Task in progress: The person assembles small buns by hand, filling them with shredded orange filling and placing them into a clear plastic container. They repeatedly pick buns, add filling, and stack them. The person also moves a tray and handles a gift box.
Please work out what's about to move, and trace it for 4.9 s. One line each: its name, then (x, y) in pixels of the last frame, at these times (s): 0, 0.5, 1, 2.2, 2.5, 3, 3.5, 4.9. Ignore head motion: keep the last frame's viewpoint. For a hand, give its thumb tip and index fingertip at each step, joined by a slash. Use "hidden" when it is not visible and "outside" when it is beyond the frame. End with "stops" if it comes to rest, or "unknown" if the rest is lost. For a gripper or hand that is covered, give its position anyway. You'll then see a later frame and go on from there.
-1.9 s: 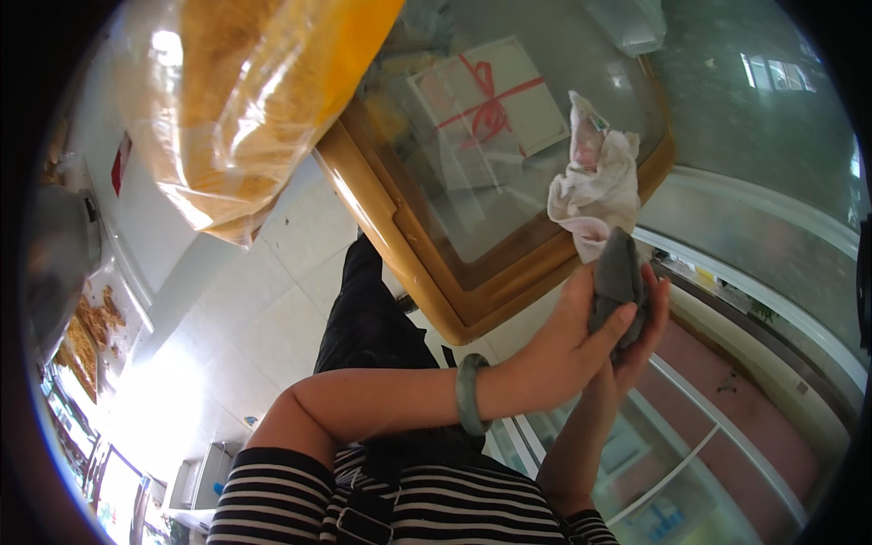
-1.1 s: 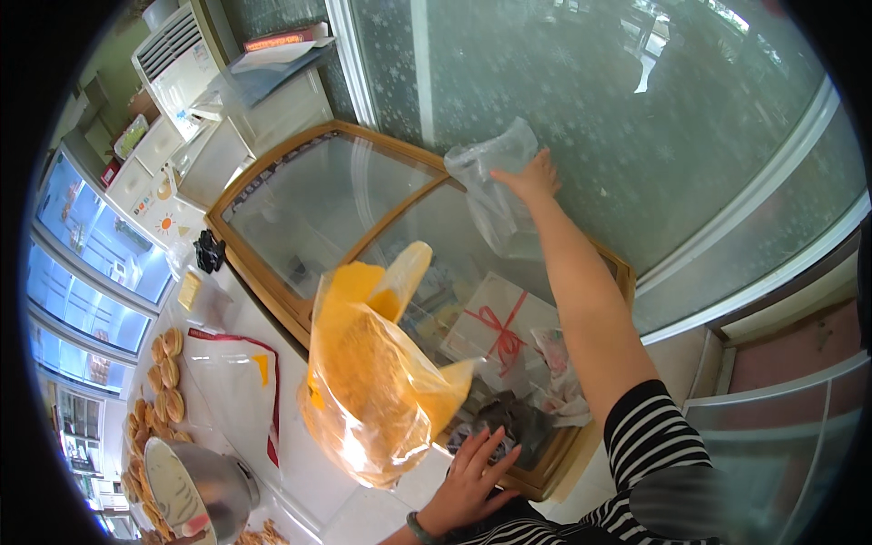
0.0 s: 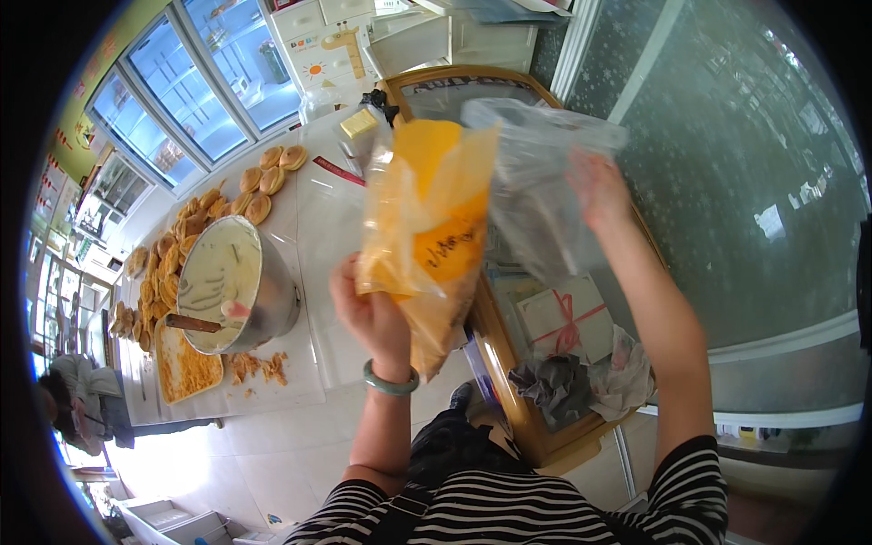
dark gray cloth: (553, 386) (553, 386) (553, 386) (512, 344) (498, 328) (491, 338) (491, 342) hidden
white cloth: (621, 377) (621, 377) (608, 369) (544, 368) (537, 349) (530, 361) (538, 346) (545, 311)
orange plastic bag of filling: (426, 232) (385, 225) (392, 237) stops
clear bag of plastic containers: (542, 184) (454, 220) (446, 226) stops
sliding glass freezer lid: (565, 320) (565, 320) (565, 320) (543, 213) (508, 173) stops
white gift box with red ribbon: (565, 324) (565, 324) (565, 324) (565, 324) (565, 324) (567, 328) (572, 317) (696, 286)
left hand: (374, 270)/(369, 260) (328, 269)/(330, 251) (542, 429)/(567, 367) (530, 391)/(533, 365) (528, 376)/(524, 348) (525, 380)/(521, 364) (532, 371)/(533, 355) (531, 315)/(520, 282)
right hand: (594, 155)/(589, 155) (407, 206)/(407, 195) (596, 376)/(610, 360) (589, 263)/(622, 265) (608, 259)/(602, 257) (564, 315)/(563, 328) (588, 307)/(577, 327) (778, 226)/(754, 236)

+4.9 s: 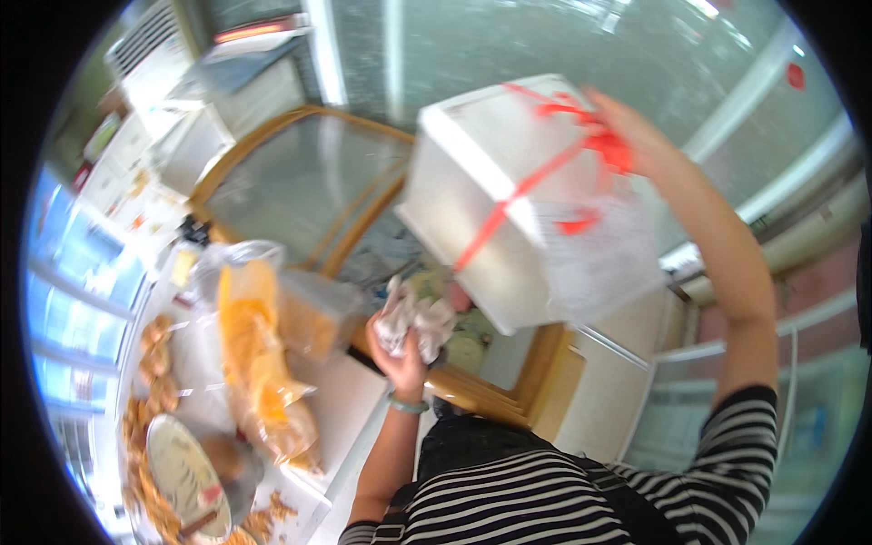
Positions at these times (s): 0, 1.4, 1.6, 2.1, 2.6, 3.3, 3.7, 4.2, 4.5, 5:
white cloth: (414, 319) (475, 254) (475, 254) (475, 254) (475, 254) hidden hidden hidden hidden hidden
sliding glass freezer lid: (313, 191) (404, 237) (438, 261) (480, 268) (500, 376) hidden hidden hidden hidden hidden
white gift box with red ribbon: (525, 204) (680, 369) (689, 380) (695, 388) (669, 475) hidden hidden hidden hidden hidden
left hand: (410, 328)/(381, 309) (500, 258)/(490, 250) (541, 283)/(532, 276) (588, 293)/(579, 269) (517, 456)/(562, 412) outside outside outside outside unknown
right hand: (584, 82)/(565, 109) (790, 293)/(763, 322) (801, 302)/(775, 331) (808, 330)/(776, 358) (804, 362)/(772, 392) unknown

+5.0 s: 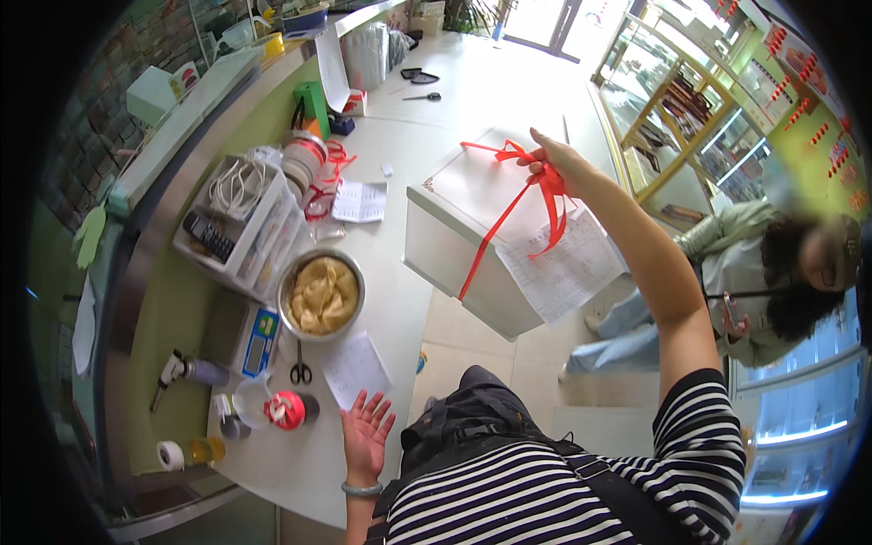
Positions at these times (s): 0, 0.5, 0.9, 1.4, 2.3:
white gift box with red ribbon: (497, 232) (446, 129) (429, 116) (424, 115) (431, 100)
left hand: (339, 407)/(365, 390) (349, 321)/(369, 311) (352, 315)/(372, 306) (357, 300)/(376, 296) (374, 243)/(391, 248)
right hand: (530, 127)/(517, 164) (452, 73)/(453, 98) (431, 61)/(431, 82) (423, 65)/(424, 83) (441, 69)/(443, 67)

